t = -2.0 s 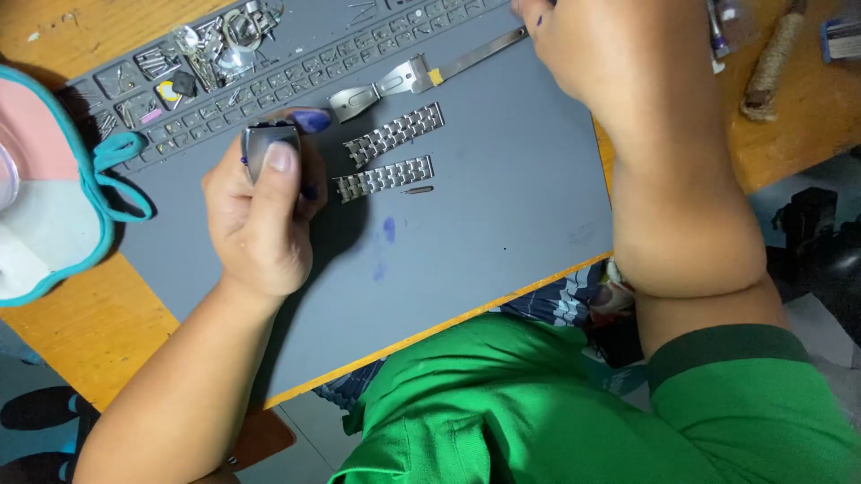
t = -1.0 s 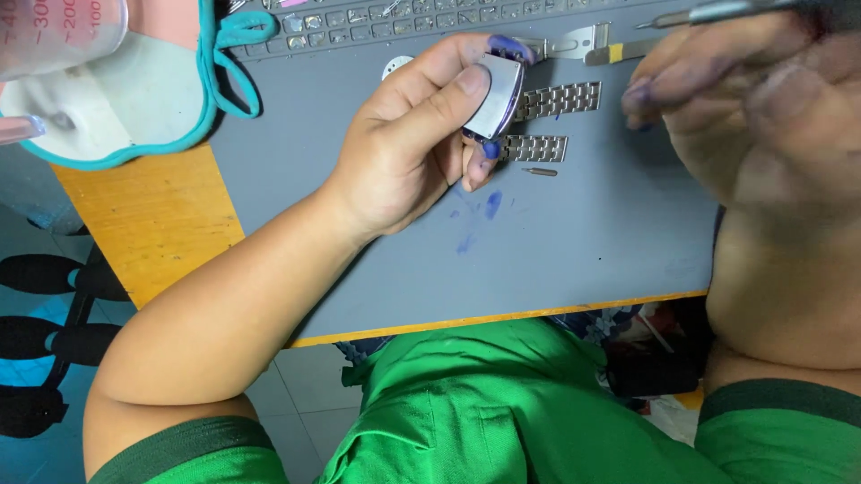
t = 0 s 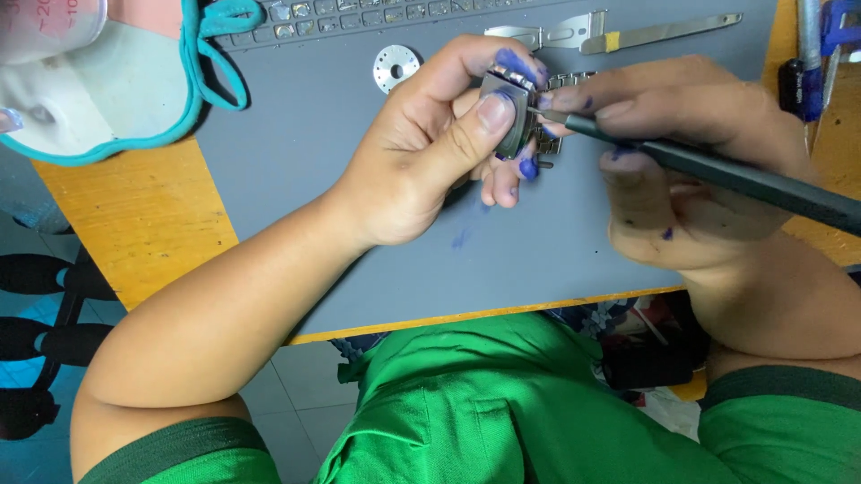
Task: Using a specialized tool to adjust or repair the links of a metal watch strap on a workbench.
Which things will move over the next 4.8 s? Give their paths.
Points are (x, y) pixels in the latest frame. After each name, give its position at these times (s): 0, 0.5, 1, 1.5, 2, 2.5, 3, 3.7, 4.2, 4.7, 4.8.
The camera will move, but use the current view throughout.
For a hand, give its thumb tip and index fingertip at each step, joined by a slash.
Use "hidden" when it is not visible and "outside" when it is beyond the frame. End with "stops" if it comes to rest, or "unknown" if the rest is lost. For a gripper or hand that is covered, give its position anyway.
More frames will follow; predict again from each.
blue-stained watch case: (511, 113) (486, 121) (482, 89) (502, 78) (511, 91) (498, 75) (490, 72) (496, 86) (493, 82) (508, 93) (515, 110)
watch back cover, silver and blue: (502, 116) (479, 120) (475, 87) (500, 80) (509, 91) (497, 74) (487, 69) (493, 81) (488, 77) (497, 76) (493, 86)
dark precision screwdriver: (713, 168) (703, 182) (724, 142) (715, 146) (710, 169) (732, 153) (690, 194) (678, 200) (647, 197) (658, 199) (657, 202)
left hand: (500, 107)/(530, 83) (517, 154)/(513, 105) (484, 94)/(511, 46) (492, 86)/(489, 35) (498, 88)/(518, 43) (483, 78)/(484, 49) (476, 65)/(504, 36) (487, 78)/(519, 60) (478, 71)/(513, 66) (488, 82)/(521, 56) (500, 117)/(535, 85)
right hand: (609, 165)/(617, 129) (567, 152)/(556, 122) (640, 134)/(615, 105) (632, 133)/(609, 105) (614, 146)/(595, 103) (668, 153)/(646, 109) (580, 173)/(563, 121) (559, 163)/(545, 118) (547, 154)/(523, 122) (546, 170)/(533, 121) (547, 174)/(538, 124)

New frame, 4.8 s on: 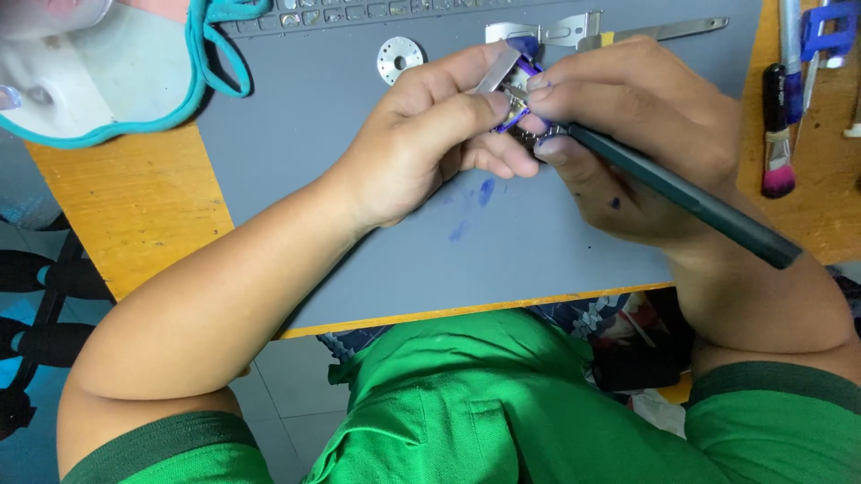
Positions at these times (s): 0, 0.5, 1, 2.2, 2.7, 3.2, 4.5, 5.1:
blue-stained watch case: (517, 97) (522, 139) (527, 157) (517, 202) (524, 197) (544, 154) (512, 83) (513, 80)
watch back cover, silver and blue: (496, 73) (506, 96) (511, 124) (468, 50) (465, 43) stops
dark precision screwdriver: (655, 177) (640, 117) (598, 132) (543, 52) hidden hidden (642, 138) (668, 152)
left hand: (503, 102)/(536, 74) (515, 125)/(539, 139) (531, 168)/(533, 176) (517, 217)/(522, 223) (522, 212)/(549, 208) (525, 177)/(570, 126) (511, 93)/(509, 58) (516, 91)/(528, 54)
right hand: (551, 151)/(542, 105) (567, 80)/(567, 53) (530, 110)/(534, 82) (490, 27)/(529, 40) unknown

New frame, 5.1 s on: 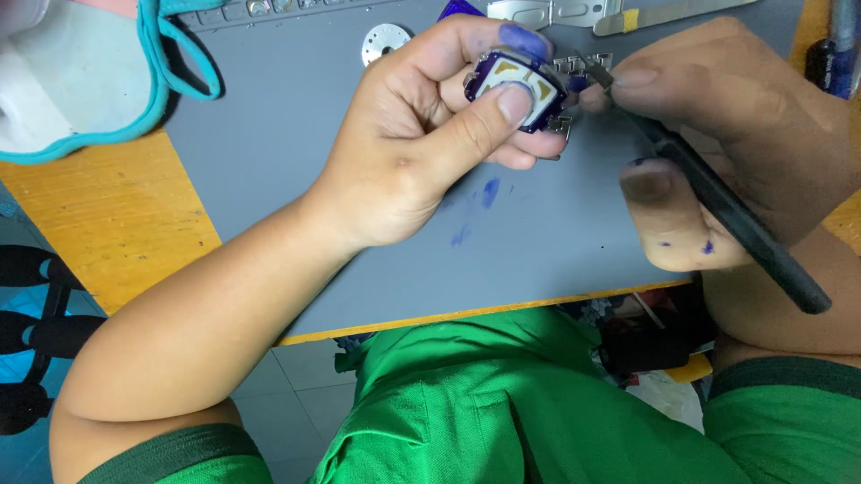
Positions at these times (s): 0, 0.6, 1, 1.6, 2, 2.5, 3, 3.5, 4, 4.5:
blue-stained watch case: (515, 90) (509, 97) (516, 102) (516, 99) (512, 105) (511, 112) (511, 109) (509, 110) (512, 116) (513, 121)
dark precision screwdriver: (698, 177) (687, 190) (702, 193) (699, 191) (706, 189) (685, 201) (682, 197) (674, 195) (692, 191) (684, 197)
left hand: (519, 105)/(533, 57) (517, 111)/(525, 68) (524, 116)/(530, 69) (529, 112)/(545, 58) (529, 113)/(543, 68) (525, 120)/(543, 75) (520, 118)/(539, 71) (517, 120)/(534, 64) (522, 124)/(540, 67) (519, 128)/(542, 75)
right hand: (636, 164)/(634, 89) (598, 180)/(605, 112) (607, 197)/(608, 104) (602, 187)/(601, 108) (607, 178)/(590, 113) (601, 171)/(581, 120) (599, 171)/(583, 116) (601, 172)/(581, 115) (617, 165)/(591, 112) (622, 167)/(597, 120)

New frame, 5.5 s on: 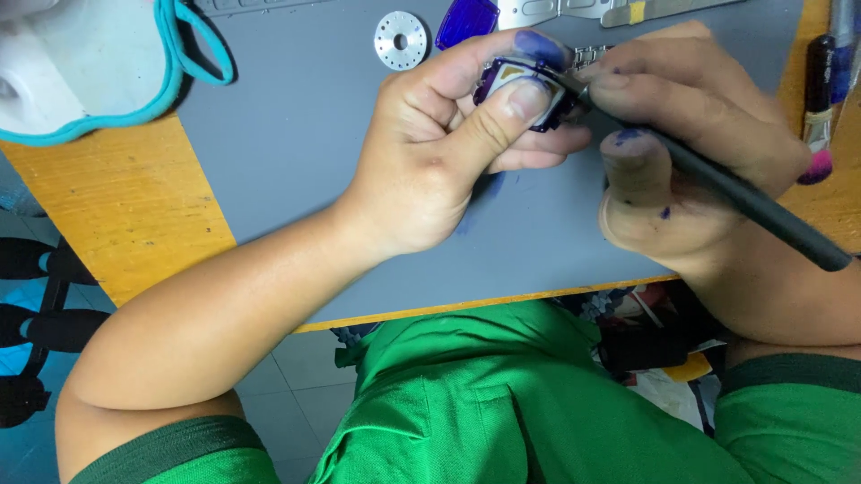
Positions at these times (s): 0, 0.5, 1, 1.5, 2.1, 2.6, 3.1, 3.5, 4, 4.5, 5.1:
blue-stained watch case: (521, 93) (523, 92) (520, 91) (533, 103) (495, 72) (507, 79) (503, 108) stops
dark precision screwdriver: (698, 167) (705, 169) (696, 170) (696, 165) (723, 133) (626, 84) (594, 134) (591, 137) (586, 135) (586, 133) (574, 133)
left hand: (530, 99)/(550, 43) (529, 102)/(545, 48) (523, 102)/(539, 45) (539, 111)/(561, 54) (496, 65)/(533, 38) (498, 64)/(537, 48) (498, 78)/(534, 84) (504, 83)/(531, 89) (504, 82)/(531, 87) (504, 82)/(532, 75) (508, 90)/(531, 81)
right hand: (622, 134)/(602, 97) (622, 131)/(595, 99) (617, 129)/(589, 90) (644, 138)/(615, 91) (670, 118)/(656, 45) (622, 110)/(639, 39) (579, 140)/(574, 99) (575, 140)/(574, 102) (574, 134)/(575, 98) (570, 133)/(565, 92) (572, 135)/(567, 91)

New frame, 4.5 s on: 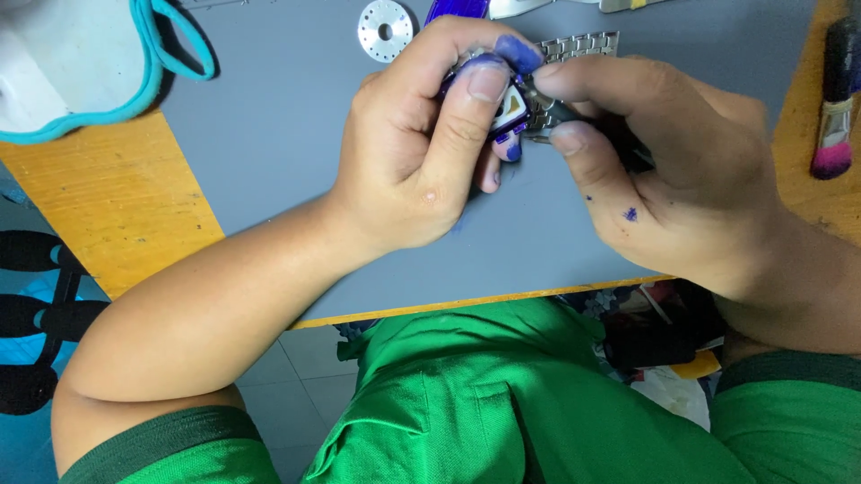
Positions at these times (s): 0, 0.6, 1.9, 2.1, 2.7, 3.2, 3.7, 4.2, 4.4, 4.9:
blue-stained watch case: (491, 97) (492, 100) (484, 95) (484, 93) (495, 112) (501, 124) (469, 91) (468, 86) stops
dark precision screwdriver: (585, 124) (572, 124) (535, 113) (534, 110) (644, 80) (634, 105) outside outside outside (650, 16)
left hand: (489, 69)/(523, 61) (494, 78)/(522, 68) (480, 64)/(499, 82) (478, 64)/(498, 79) (504, 72)/outside (515, 92)/(539, 4) (462, 47)/outside (459, 39)/outside (458, 42)/outside (458, 31)/outside
right hand: (568, 125)/(563, 79) (570, 126)/(564, 78) (550, 110)/(523, 59) (549, 111)/(526, 59) (579, 98)/(578, 40) (580, 89)/(581, 90) outside outside outside outside/(632, 2)

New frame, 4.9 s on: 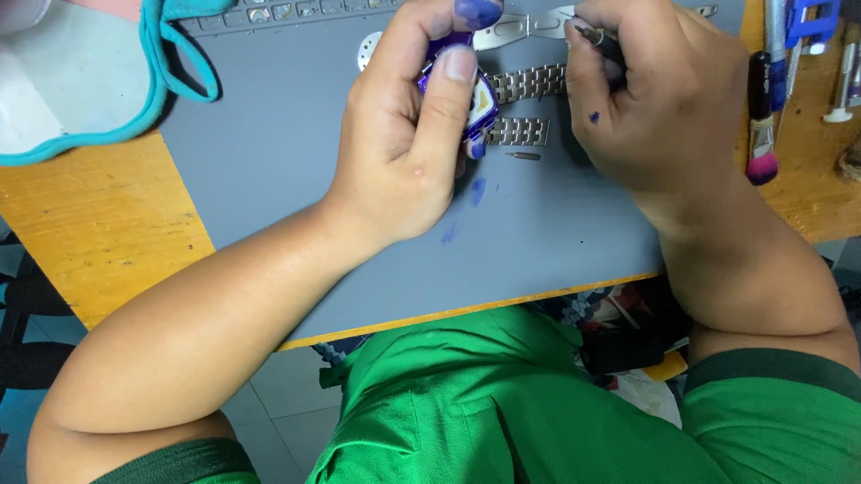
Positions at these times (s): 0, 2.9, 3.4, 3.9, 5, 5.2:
dark precision screwdriver: (607, 47) (602, 132) stops
left hand: (457, 54)/(482, 17) (467, 42)/(493, 19) (464, 49)/(497, 25) (468, 65)/(503, 32) (477, 55)/(504, 23) (481, 52)/(502, 22)

